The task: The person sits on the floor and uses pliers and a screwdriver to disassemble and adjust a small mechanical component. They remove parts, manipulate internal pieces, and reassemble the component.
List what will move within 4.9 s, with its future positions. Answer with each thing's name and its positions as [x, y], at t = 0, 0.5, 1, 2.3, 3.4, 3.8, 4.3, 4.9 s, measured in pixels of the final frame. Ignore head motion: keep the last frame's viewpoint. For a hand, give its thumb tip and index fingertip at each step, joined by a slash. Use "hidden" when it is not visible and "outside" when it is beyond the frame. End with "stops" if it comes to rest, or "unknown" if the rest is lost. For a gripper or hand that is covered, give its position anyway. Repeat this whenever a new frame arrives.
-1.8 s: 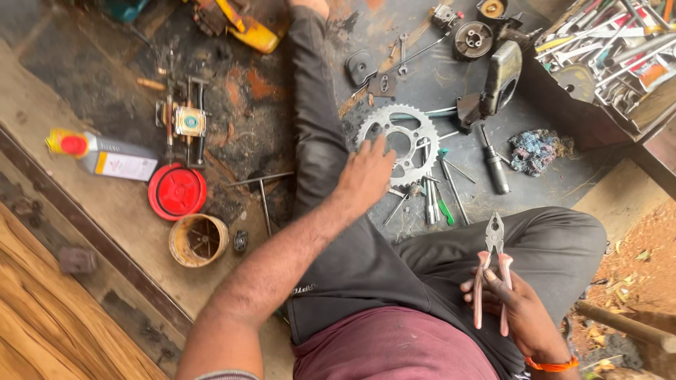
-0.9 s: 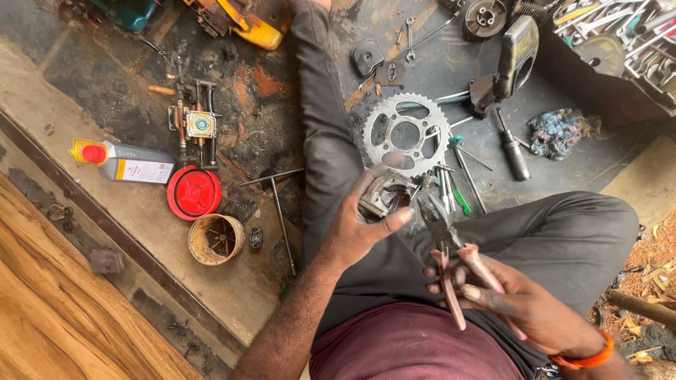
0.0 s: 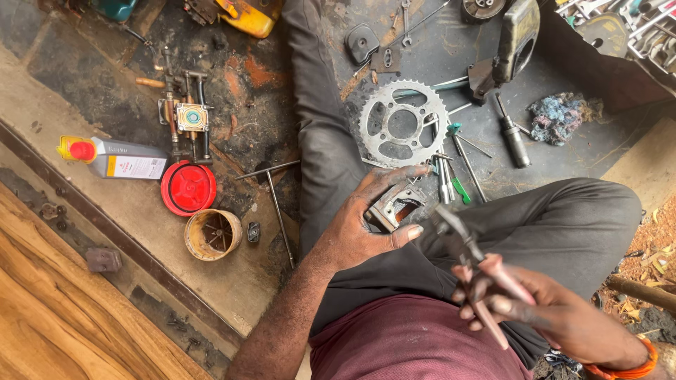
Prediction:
pink-handled pliers: [477, 270] [476, 274] [474, 281] [489, 265] [377, 251] [447, 172] [481, 145] [467, 140]
small metal engine housing: [398, 207] [405, 220] [407, 229] [387, 153] [380, 157] stops
left hand: [421, 237]/[419, 170] [427, 253]/[433, 188] [419, 251]/[440, 200] [401, 147]/[391, 144] [320, 205]/[322, 200] [226, 227]/[221, 228] [246, 192]/[233, 184] [406, 175]/[376, 130]
right hand: [497, 297]/[465, 275] [494, 295]/[466, 281] [482, 315]/[447, 290] [477, 296]/[474, 287] [432, 255]/[426, 239] [488, 153]/[482, 156] [491, 162]/[514, 150] [466, 185]/[470, 180]

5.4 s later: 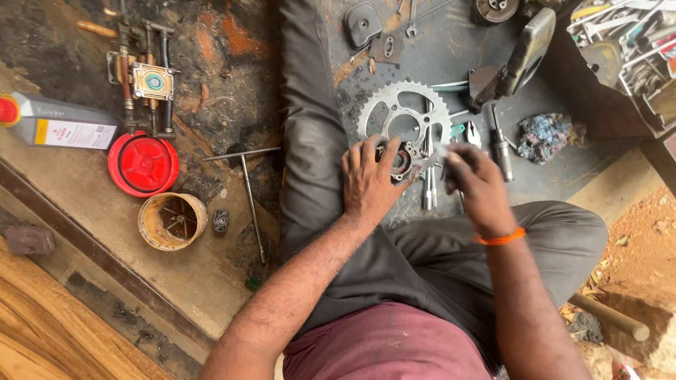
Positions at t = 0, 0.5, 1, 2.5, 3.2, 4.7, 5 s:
small dark metal scraping tool: [448, 158] [419, 152] [414, 150] [414, 149] [420, 149] [415, 143] [418, 144]
left hand: [415, 175]/[395, 140] [415, 169]/[380, 137] [413, 171]/[375, 132] stops
right hand: [452, 158]/[447, 155] [420, 149]/[423, 148] [416, 148]/[425, 151] [415, 151]/[426, 153] [425, 143]/[431, 145] [417, 144]/[426, 147] [417, 143]/[426, 145]

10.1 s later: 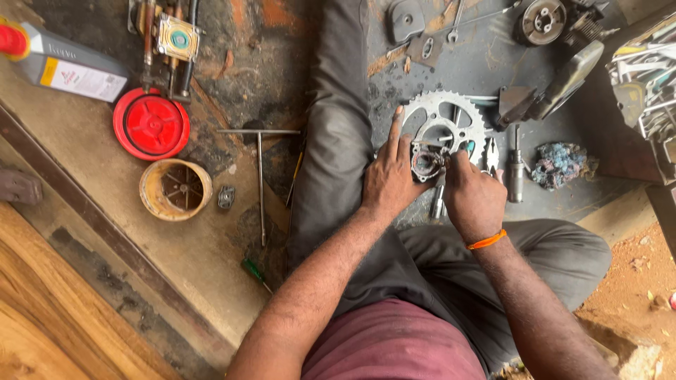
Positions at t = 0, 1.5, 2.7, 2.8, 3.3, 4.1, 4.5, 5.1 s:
small dark metal scraping tool: [447, 158] [447, 158] [446, 157] [447, 156] [445, 169] [443, 165] [446, 159] [460, 154]
right hand: [448, 164]/[459, 169] [449, 159]/[459, 164] [448, 159]/[458, 165] [449, 157]/[459, 163] [448, 172]/[456, 175] [447, 168]/[458, 173] [447, 161]/[458, 168] [460, 160]/[467, 154]

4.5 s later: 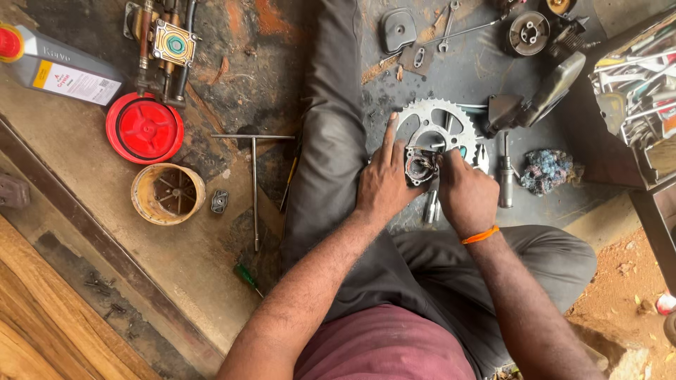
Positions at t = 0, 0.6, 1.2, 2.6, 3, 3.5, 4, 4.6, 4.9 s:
small dark metal scraping tool: [438, 159] [452, 154] [438, 151] [435, 151] [433, 164] [443, 158] [437, 157] [437, 160] [440, 164]
right hand: [439, 162]/[450, 168] [452, 160]/[458, 154] [440, 160]/[447, 150] [436, 165]/[440, 161] [440, 163]/[443, 157] stops

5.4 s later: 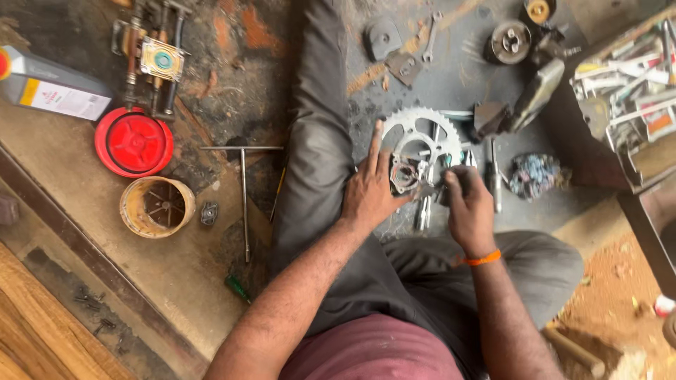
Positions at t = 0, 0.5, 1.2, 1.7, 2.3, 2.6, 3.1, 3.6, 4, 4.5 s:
small dark metal scraping tool: [445, 177] [425, 166] [426, 167] [428, 168] [427, 163] [427, 162] [425, 157] [426, 159] [470, 154] [427, 165]
left hand: [417, 191]/[385, 143] [420, 193]/[385, 144] [420, 187]/[386, 143] [420, 187]/[385, 141] [418, 190]/[385, 141] [418, 193]/[385, 144] [419, 186]/[384, 138] [417, 189]/[384, 141] [413, 194]/[372, 137] [414, 192]/[385, 144]
right hand: [449, 172]/[449, 172] [428, 168]/[433, 169] [429, 166]/[434, 171] [429, 164]/[436, 168] [428, 167]/[435, 169] [428, 169]/[436, 172] [427, 163]/[435, 164] [425, 166]/[434, 168] [456, 156]/[458, 154] [430, 165]/[434, 166]

